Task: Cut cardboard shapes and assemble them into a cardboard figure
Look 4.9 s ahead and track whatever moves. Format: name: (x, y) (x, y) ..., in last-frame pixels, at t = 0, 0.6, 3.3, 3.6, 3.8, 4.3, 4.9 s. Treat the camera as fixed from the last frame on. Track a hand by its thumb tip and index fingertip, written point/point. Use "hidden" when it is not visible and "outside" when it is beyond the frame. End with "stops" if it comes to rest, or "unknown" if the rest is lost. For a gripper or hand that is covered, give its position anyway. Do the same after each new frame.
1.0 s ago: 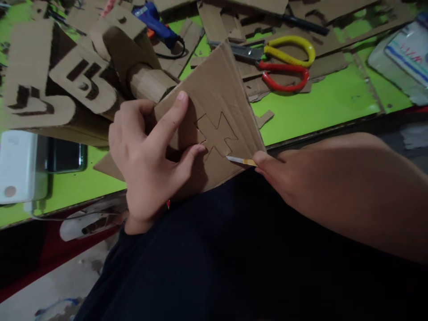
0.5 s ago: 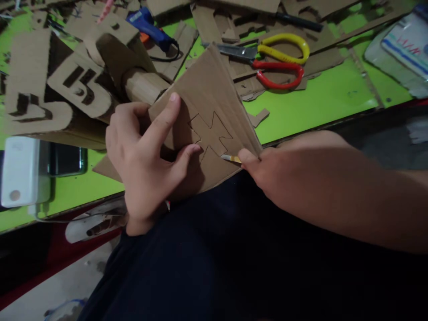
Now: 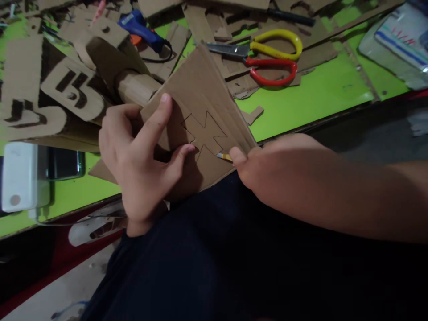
yellow craft knife: (230, 158) (231, 159) (242, 155) (257, 158) (244, 156) (236, 153) (237, 153)
left hand: (192, 147)/(167, 95) (192, 148)/(169, 95) (199, 149)/(179, 96) (199, 150)/(177, 97) (197, 150)/(175, 96) (191, 150)/(171, 98) (193, 150)/(172, 96)
right hand: (262, 172)/(230, 148) (260, 168)/(233, 152) (259, 167)/(264, 169) (271, 167)/(266, 155) (256, 164)/(240, 147) (250, 165)/(232, 143) (250, 167)/(235, 143)

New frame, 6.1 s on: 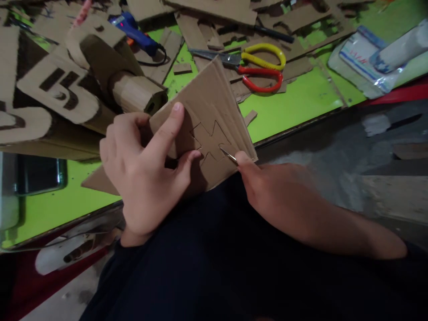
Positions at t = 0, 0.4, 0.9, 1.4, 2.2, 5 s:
yellow craft knife: (232, 158) (231, 160) (232, 162) (234, 157) (238, 149) hidden

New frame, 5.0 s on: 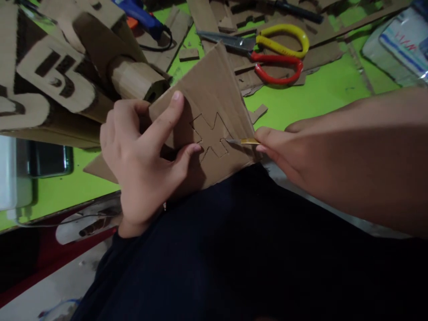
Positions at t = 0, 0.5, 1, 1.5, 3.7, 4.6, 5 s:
yellow craft knife: hidden hidden (238, 141) (245, 146) hidden (240, 130) (239, 128)

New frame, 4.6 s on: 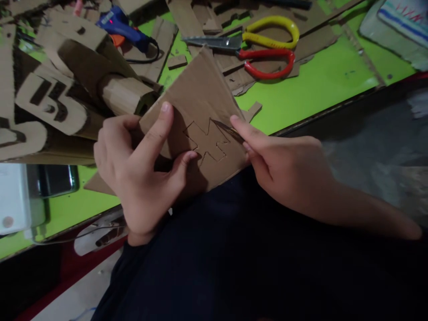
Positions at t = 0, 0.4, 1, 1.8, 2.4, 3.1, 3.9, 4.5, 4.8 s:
cardboard sheet with cut outline: (192, 133) (192, 133) (192, 133) (192, 137) (194, 142) (196, 143) (195, 140) stops
yellow craft knife: (235, 131) (234, 130) (234, 130) (219, 126) (220, 128) (221, 128) (232, 136) stops
right hand: (255, 151)/(228, 119) (256, 151)/(233, 119) (258, 155)/(231, 120) (252, 152)/(228, 117) (245, 158)/(227, 118) (251, 157)/(231, 119) (265, 163)/(241, 130) (262, 160)/(237, 131) (257, 163)/(236, 131)

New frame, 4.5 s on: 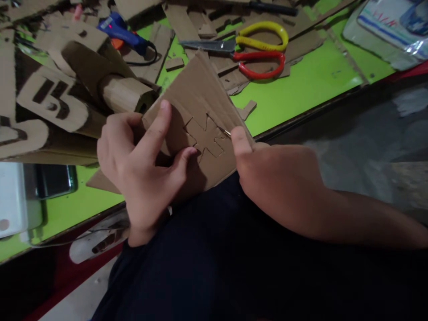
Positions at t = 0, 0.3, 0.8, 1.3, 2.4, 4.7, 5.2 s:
cardboard sheet with cut outline: (191, 133) (193, 135) (194, 136) (197, 136) (194, 136) (149, 77) outside
yellow craft knife: (227, 133) (226, 135) (227, 137) (234, 144) (237, 147) (311, 92) outside
left hand: (194, 149)/(169, 98) (196, 148)/(169, 98) (195, 151)/(173, 101) (196, 152)/(176, 103) (198, 154)/(169, 103) unknown
right hand: (258, 153)/(234, 128) (253, 157)/(232, 128) (256, 159)/(232, 130) (265, 164)/(239, 135) (270, 170)/(240, 138) (279, 110)/(279, 114) outside

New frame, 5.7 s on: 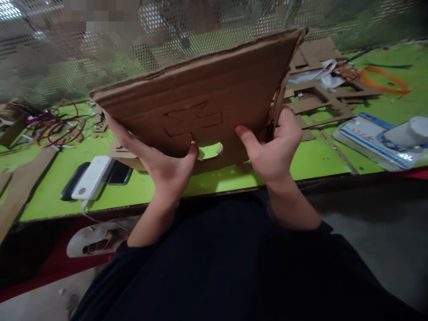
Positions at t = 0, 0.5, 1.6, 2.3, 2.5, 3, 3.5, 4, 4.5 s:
cardboard sheet with cut outline: (204, 109) (198, 114) (179, 117) (173, 112) (172, 113) (175, 111) stops
yellow craft knife: (278, 109) (276, 114) (261, 115) (199, 131) (198, 131) (198, 132) (196, 133) (194, 133) (191, 134)
left hand: (195, 143)/(115, 108) (192, 130)/(88, 82) (159, 129)/(131, 115) (153, 131)/(134, 127) (154, 132)/(134, 128) (155, 134)/(141, 141) (157, 141)/(140, 140) (161, 141)/(135, 138) (163, 143)/(137, 141)
right hand: (243, 124)/(255, 115) (235, 129)/(255, 125) (244, 133)/(233, 125) (206, 138)/(204, 131) (205, 139)/(203, 131) (207, 139)/(210, 136) (215, 142)/(216, 145) (212, 142)/(212, 142) (209, 140)/(215, 142)

